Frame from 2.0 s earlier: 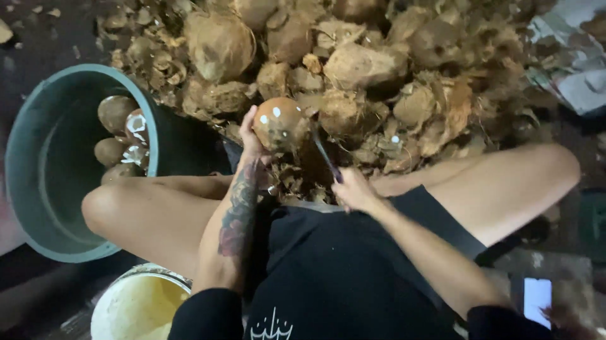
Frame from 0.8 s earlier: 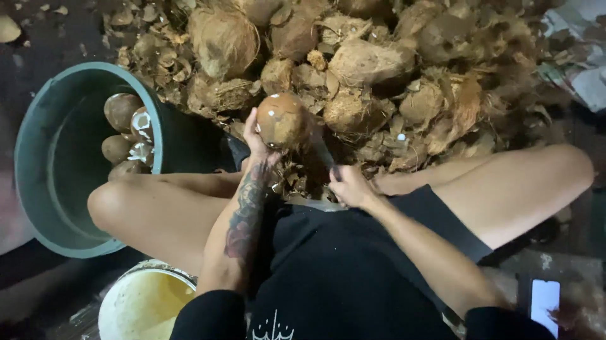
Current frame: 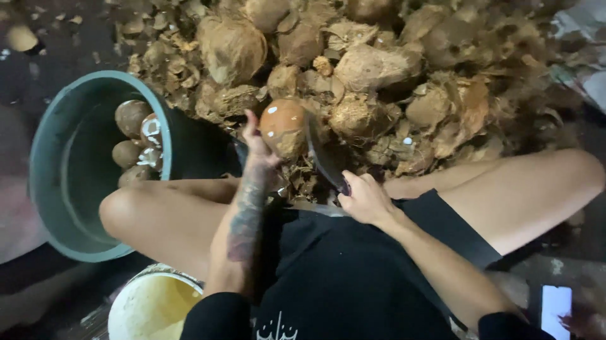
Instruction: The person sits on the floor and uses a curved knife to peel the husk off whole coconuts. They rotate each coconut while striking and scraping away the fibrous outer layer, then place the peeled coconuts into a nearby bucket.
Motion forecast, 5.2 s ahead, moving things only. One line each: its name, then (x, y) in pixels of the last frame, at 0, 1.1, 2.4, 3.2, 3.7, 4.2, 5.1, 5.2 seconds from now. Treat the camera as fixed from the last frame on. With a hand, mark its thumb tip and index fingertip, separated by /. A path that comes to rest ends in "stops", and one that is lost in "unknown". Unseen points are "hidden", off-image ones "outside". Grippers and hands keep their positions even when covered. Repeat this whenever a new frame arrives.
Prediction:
curved knife: (320, 157) (332, 157) (340, 162) (365, 136) (348, 149) (328, 154) (348, 143) (396, 120)
smooth brown coconut with white nicks: (285, 127) (287, 128) (291, 127) (290, 131) (275, 117) (292, 129) (287, 129) (291, 135)
left hand: (256, 109)/(290, 110) (261, 107)/(285, 108) (263, 115)/(283, 114) (264, 114)/(284, 114) (242, 101)/(269, 94) (268, 116)/(284, 113) (258, 108)/(279, 108) (266, 115)/(286, 117)
right hand: (342, 198)/(348, 192) (349, 196)/(352, 197) (341, 187)/(344, 202) (349, 187)/(353, 192) (347, 189)/(350, 195) (331, 189)/(343, 206) (343, 183)/(348, 193) (353, 193)/(361, 195)

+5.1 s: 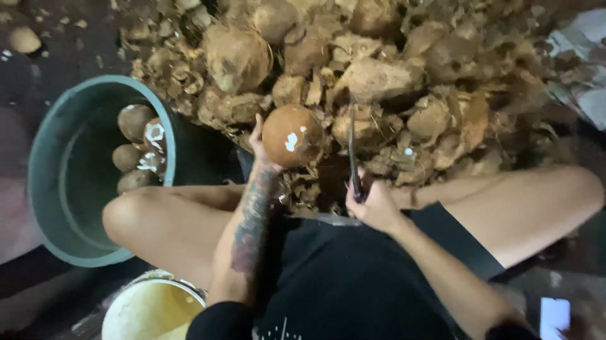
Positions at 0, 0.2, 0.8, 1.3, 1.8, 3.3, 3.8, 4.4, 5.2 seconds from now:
curved knife: (352, 151) (403, 131) (338, 171) (348, 164) (323, 155) (523, 274) (332, 158) (326, 143) (364, 197)
smooth brown coconut with white nicks: (291, 136) (295, 142) (295, 134) (284, 134) (290, 133) (294, 134) (288, 128) (289, 122) (300, 138)
left hand: (263, 115)/(283, 115) (270, 121)/(290, 123) (268, 119)/(287, 117) (244, 112)/(287, 105) (265, 117)/(282, 114) (266, 120)/(288, 118) (256, 117)/(282, 112) (261, 111)/(280, 111) (275, 121)/(297, 121)
right hand: (346, 191)/(351, 201) (359, 202)/(367, 204) (341, 224)/(351, 243) (345, 203)/(353, 217) (328, 194)/(337, 203) (378, 235)/(385, 246) (337, 205)/(344, 206) (335, 191)/(339, 180) (347, 201)/(351, 200)

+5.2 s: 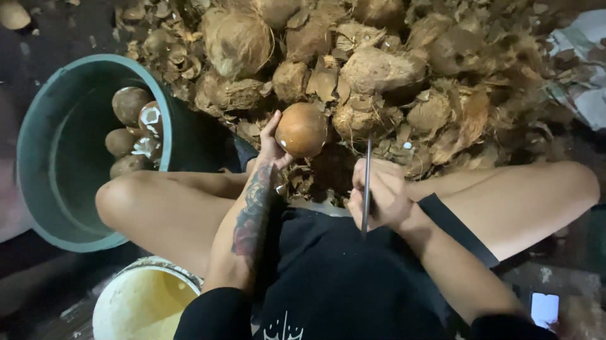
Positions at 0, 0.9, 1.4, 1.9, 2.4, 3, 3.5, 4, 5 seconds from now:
curved knife: (366, 189) (344, 144) (344, 155) (335, 160) (321, 142) (345, 140) (341, 134) (326, 149) (353, 137)
left hand: (277, 111)/(299, 113) (290, 118)/(304, 95) (299, 114)/(300, 95) (307, 120)/(303, 97) (309, 126)/(304, 105) (296, 118)/(302, 98) (303, 118)/(300, 98) (310, 121)/(304, 102) (292, 104)/(307, 109)
right hand: (349, 192)/(353, 192) (346, 188)/(354, 181) (348, 195)/(350, 177) (347, 192)/(348, 172) (346, 186)/(347, 175) (346, 179)/(351, 182) (349, 178)/(352, 172) (339, 178)/(342, 171) (359, 175)/(361, 171)

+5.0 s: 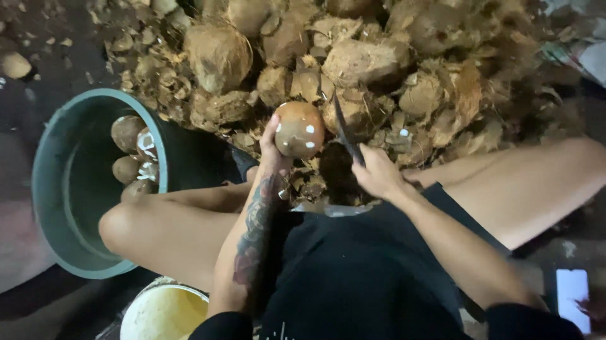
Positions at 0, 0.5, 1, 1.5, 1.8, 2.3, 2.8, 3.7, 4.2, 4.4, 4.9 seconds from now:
curved knife: (343, 130) (345, 118) (328, 143) (316, 139) (336, 122) (343, 116) (320, 36) (314, 71) stops
smooth brown coconut with white nicks: (298, 129) (287, 107) (284, 124) (284, 121) (283, 119) (284, 118) (276, 115) (71, 86) (97, 175) (116, 170) (115, 160)
left hand: (275, 107)/(292, 109) (239, 111)/(281, 100) (251, 113)/(276, 107) (253, 109)/(278, 106) (253, 111)/(278, 110) (249, 104)/(277, 100) (242, 111)/(263, 101) outside (76, 248)/(73, 243) (82, 245)/(82, 241) (103, 220)/(99, 224)
right hand: (354, 167)/(357, 163) (355, 167)/(358, 159) (340, 176)/(342, 167) (338, 181)/(336, 162) (340, 166)/(341, 160) (341, 152)/(348, 138) (329, 72)/(338, 49) (40, 81)/(43, 38) (119, 183)/(82, 166) (140, 180)/(101, 169) (140, 154)/(139, 146)

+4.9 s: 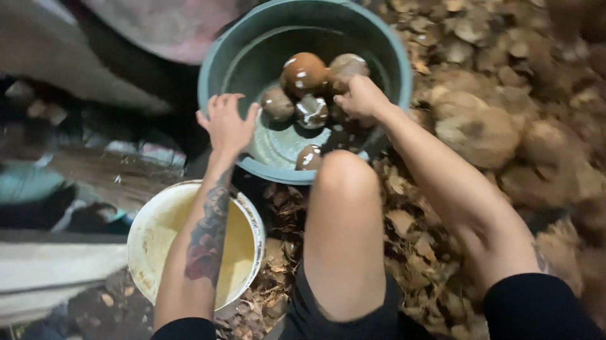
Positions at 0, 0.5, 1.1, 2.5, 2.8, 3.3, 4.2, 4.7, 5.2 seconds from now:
curved knife: (556, 255) (556, 255) (556, 255) (556, 255) (556, 255) (556, 255) (556, 255) (558, 240) outside
fibrous tan coconut: hidden hidden hidden outside (590, 339) (514, 299) (528, 257) (507, 227) (470, 220)
left hand: (257, 103)/(245, 98) (552, 166)/(530, 168) (486, 240)/(485, 212) (546, 306)/(576, 286) (563, 323)/(511, 269) (481, 321)/(541, 278) (542, 261)/(532, 234) (527, 224)/(509, 202) (492, 221)/(458, 194)
right hand: (333, 97)/(336, 89) (579, 246)/(576, 245) (450, 323)/(485, 327) outside outside (580, 322)/(569, 299) outside (491, 268)/(523, 252) (522, 312)/(549, 302)

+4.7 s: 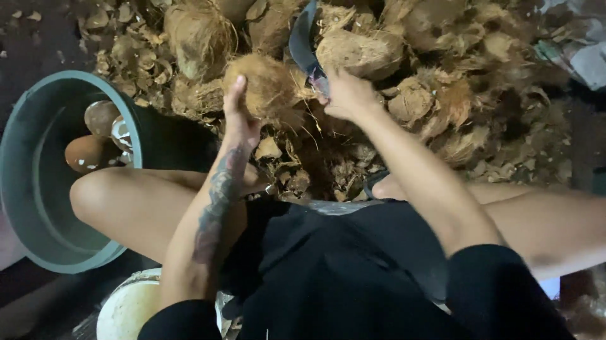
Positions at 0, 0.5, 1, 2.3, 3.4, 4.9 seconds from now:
curved knife: (303, 47) (359, 56) (384, 88) (406, 158) (409, 187) (338, 130)
fibrous tan coconut: (259, 88) (276, 98) (301, 105) (303, 106) (303, 108) (292, 110)
left hand: (242, 80)/(251, 67) (273, 86)/(257, 90) (293, 85)/(281, 91) (274, 94)/(282, 103) (275, 100)/(282, 107) (272, 97)/(262, 96)
right hand: (327, 106)/(331, 69) (350, 115)/(354, 87) (359, 151)/(363, 149) (350, 183)/(345, 189) (346, 187)/(352, 194) (343, 189)/(346, 195)

